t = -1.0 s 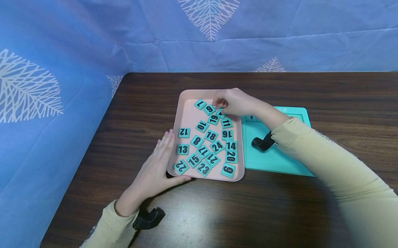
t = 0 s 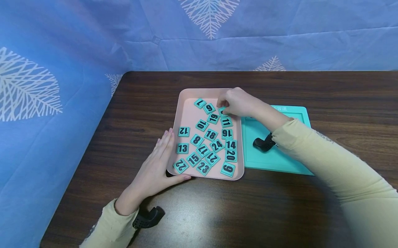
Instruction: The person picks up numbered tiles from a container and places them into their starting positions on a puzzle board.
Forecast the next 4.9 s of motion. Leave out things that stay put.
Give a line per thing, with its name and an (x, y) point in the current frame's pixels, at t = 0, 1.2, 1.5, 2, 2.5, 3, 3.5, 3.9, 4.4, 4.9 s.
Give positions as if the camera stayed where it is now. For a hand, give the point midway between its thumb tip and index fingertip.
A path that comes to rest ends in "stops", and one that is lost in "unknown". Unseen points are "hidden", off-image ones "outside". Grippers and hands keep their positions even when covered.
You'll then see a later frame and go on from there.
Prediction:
teal number 4 tile: (223, 110) (231, 108) (242, 108) (263, 107) (283, 108) (289, 115) (289, 116) (287, 116) stops
right hand: (225, 110) (241, 103) (250, 103) (272, 102) (291, 103) (296, 109) (295, 109) (293, 111) stops

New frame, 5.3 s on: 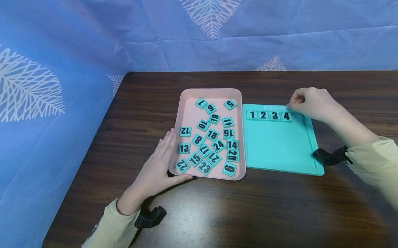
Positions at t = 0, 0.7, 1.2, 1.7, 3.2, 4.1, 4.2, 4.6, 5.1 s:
teal number 5 tile: (230, 104) (230, 104) (230, 104) (229, 105) (230, 105) (259, 100) (263, 100) (285, 106) (298, 112)
right hand: (292, 106) (252, 93) (234, 95) (230, 101) (237, 100) (267, 93) (271, 94) (294, 102) (307, 110)

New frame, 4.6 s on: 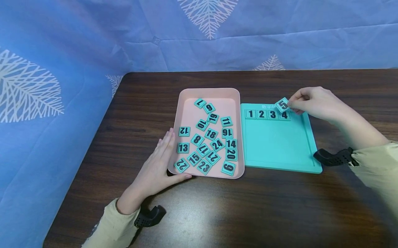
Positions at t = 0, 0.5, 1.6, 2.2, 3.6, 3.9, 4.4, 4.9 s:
teal number 5 tile: (283, 105) (295, 111) (296, 115) stops
right hand: (292, 101) (305, 109) (306, 116) (305, 116) (295, 106) (275, 99) (228, 99) (213, 103)

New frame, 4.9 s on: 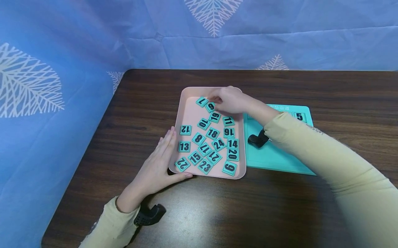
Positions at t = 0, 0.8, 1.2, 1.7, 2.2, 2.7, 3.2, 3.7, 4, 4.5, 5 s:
teal number 6 tile: (211, 107) (217, 108) (220, 106) (234, 106) (252, 109) (257, 118) (255, 121) stops
right hand: (216, 102) (218, 107) (223, 101) (238, 102) (256, 106) (262, 114) (261, 117) (260, 119) stops

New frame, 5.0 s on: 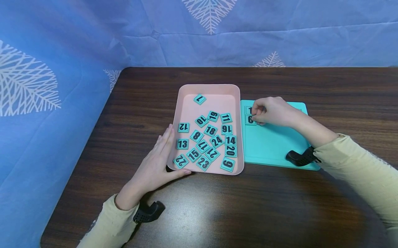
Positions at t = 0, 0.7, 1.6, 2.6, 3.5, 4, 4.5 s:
teal number 7 tile: (200, 99) (200, 99) (200, 99) (207, 107) (212, 107) (222, 107) (238, 103)
right hand: (257, 117) (246, 101) (212, 98) (214, 106) (220, 103) (227, 103) (243, 101)

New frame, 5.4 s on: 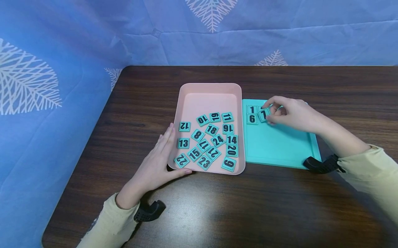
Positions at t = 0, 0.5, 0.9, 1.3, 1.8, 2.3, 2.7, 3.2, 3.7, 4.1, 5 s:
right hand: (269, 113) (272, 119) (272, 120) (271, 120) (271, 121) (271, 121) (255, 111) (218, 125) (203, 133) (202, 135) (205, 136)

